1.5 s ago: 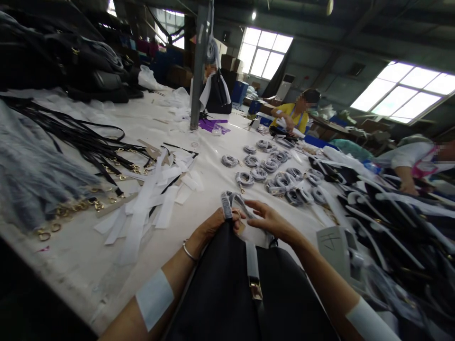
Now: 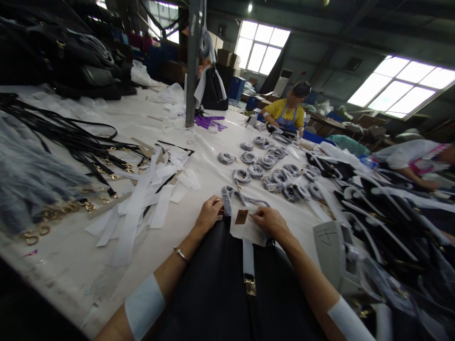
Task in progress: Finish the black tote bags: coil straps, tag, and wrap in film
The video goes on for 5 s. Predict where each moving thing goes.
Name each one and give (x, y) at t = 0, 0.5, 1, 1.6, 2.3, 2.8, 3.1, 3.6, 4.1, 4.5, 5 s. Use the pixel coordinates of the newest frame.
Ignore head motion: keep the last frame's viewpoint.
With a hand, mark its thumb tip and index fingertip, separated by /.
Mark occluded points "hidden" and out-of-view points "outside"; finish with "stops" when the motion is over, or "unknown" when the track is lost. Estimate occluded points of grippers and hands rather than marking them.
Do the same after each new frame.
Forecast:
black tote bag: (242, 284) (238, 282) (238, 282) (240, 284) (236, 284) (236, 284) (237, 284) (234, 285) (237, 300) (244, 331) outside
brown hang tag: (241, 217) hidden hidden (231, 207) (226, 207) (223, 207) (222, 207) (220, 202) (274, 220) (257, 240) hidden
left hand: (226, 203)/(224, 206) (224, 200)/(221, 203) (224, 205)/(219, 213) (226, 204)/(227, 202) (226, 212)/(232, 201) (228, 214)/(230, 209) (225, 211)/(225, 212) (223, 199)/(221, 200) (216, 208)/(215, 208) (187, 251)/(189, 243) (161, 317)/(205, 291)
right hand: (255, 218)/(254, 215) (229, 225)/(230, 207) (240, 218)/(236, 218) (237, 208)/(234, 204) (224, 208)/(233, 202) (225, 204)/(227, 200) (234, 205)/(236, 203) (219, 219)/(220, 211) (261, 224)/(262, 225) (272, 263)/(265, 247) outside

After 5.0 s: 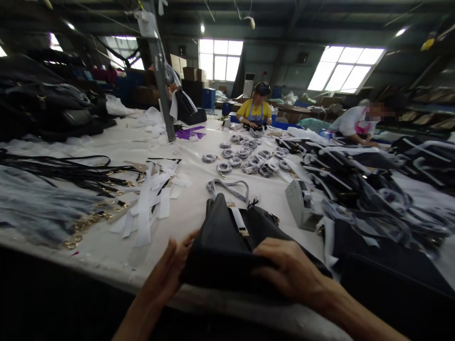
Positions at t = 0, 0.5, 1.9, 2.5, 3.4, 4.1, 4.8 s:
black tote bag: (245, 244) (266, 237) (243, 250) (251, 248) (248, 253) (251, 257) (249, 260)
left hand: (178, 234)/(203, 229) (217, 244)/(218, 218) (208, 207)/(202, 218) (219, 212)/(212, 215) (217, 226)/(214, 219) (237, 246)/(230, 238) (239, 248)/(231, 240)
right hand: (255, 272)/(254, 270) (288, 275)/(277, 281) (240, 262)/(241, 252) (238, 259)/(242, 254) (232, 245)/(237, 241) (290, 239)/(291, 244) (283, 246)/(279, 242)

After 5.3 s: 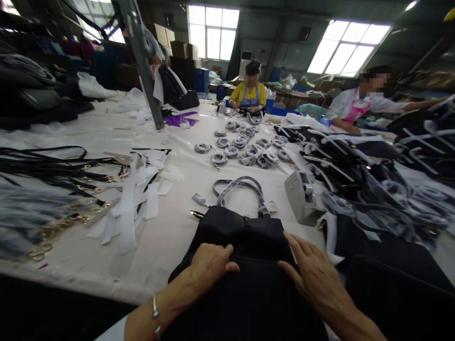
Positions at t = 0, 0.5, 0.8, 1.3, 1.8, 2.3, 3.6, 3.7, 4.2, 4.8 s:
black tote bag: (245, 270) (246, 277) (247, 282) (247, 281) (240, 278) (247, 265) (243, 231) (244, 227) (241, 223) (241, 224)
left hand: (236, 271)/(227, 257) (247, 263)/(250, 237) (242, 248)/(243, 247) (228, 271)/(237, 296) outside/(188, 310) (210, 242)/(205, 243) (224, 242)/(227, 232) (225, 216)/(228, 218) (228, 173)/(231, 172) (223, 178)/(222, 177)
right hand: (279, 260)/(282, 239) (250, 280)/(244, 253) (268, 272)/(271, 273) (299, 284)/(280, 304) outside/(302, 339) (289, 248)/(291, 253) (215, 189)/(211, 189) (221, 186)/(218, 187) (243, 180)/(239, 183) (231, 180)/(227, 180)

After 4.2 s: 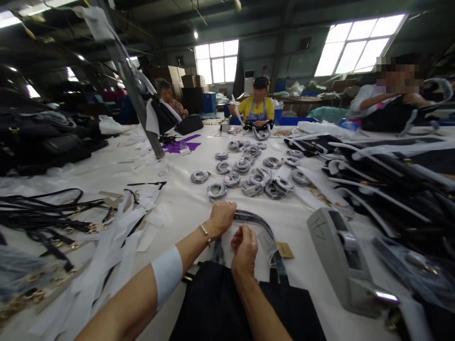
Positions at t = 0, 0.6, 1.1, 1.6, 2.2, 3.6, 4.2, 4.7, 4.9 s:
black tote bag: (245, 303) (243, 310) (241, 311) (241, 307) (239, 315) (239, 332) (244, 302) (246, 298) (246, 296)
left hand: (227, 212)/(232, 210) (221, 219)/(220, 217) (222, 210)/(223, 208) (228, 217)/(227, 214) (225, 208)/(226, 204) (230, 276)/(232, 264) (224, 224)/(223, 217) (241, 211)/(241, 213) (236, 208)/(236, 210)
right hand: (245, 226)/(241, 229) (227, 230)/(223, 229) (258, 221)/(254, 214) (260, 216)/(260, 209) (258, 228)/(259, 216) (259, 221)/(258, 211) (263, 225)/(263, 211) (266, 225)/(261, 218) (255, 225)/(256, 217)

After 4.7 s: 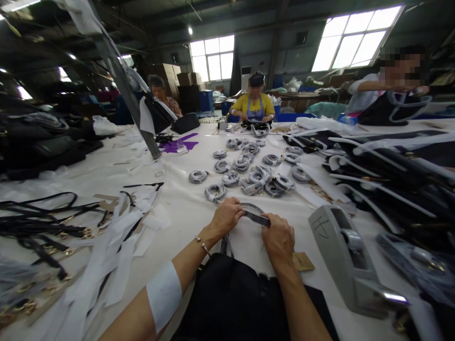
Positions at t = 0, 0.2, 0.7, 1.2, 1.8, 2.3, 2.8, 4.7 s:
black tote bag: (249, 300) (249, 298) (247, 292) (242, 288) (242, 292) (243, 297) (245, 299) (225, 299)
coiled strap in film: (215, 192) (215, 192) (215, 192) (215, 192) (217, 192) (237, 230) (244, 236) hidden
left hand: (242, 211)/(241, 212) (236, 208)/(236, 210) (237, 208)/(239, 209) (230, 210)/(234, 209) (212, 197)/(218, 195) (240, 209)/(235, 210) (244, 223)/(243, 221) unknown
right hand: (267, 225)/(262, 217) (256, 225)/(257, 216) (265, 221)/(263, 219) (250, 214)/(248, 226) (256, 221)/(251, 211) (256, 220)/(252, 212) (258, 219)/(255, 209) unknown

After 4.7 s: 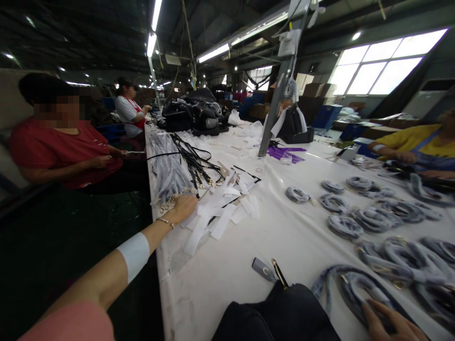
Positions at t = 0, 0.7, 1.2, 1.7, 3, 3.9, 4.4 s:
black tote bag: (277, 318) (277, 318) (277, 318) outside outside outside (306, 340)
coiled strap in film: hidden (373, 303) (369, 293) (369, 299) (370, 306) (352, 286) (349, 300)
white wrapping strip: hidden (200, 196) (302, 193) outside (397, 325) (382, 294) (374, 297)

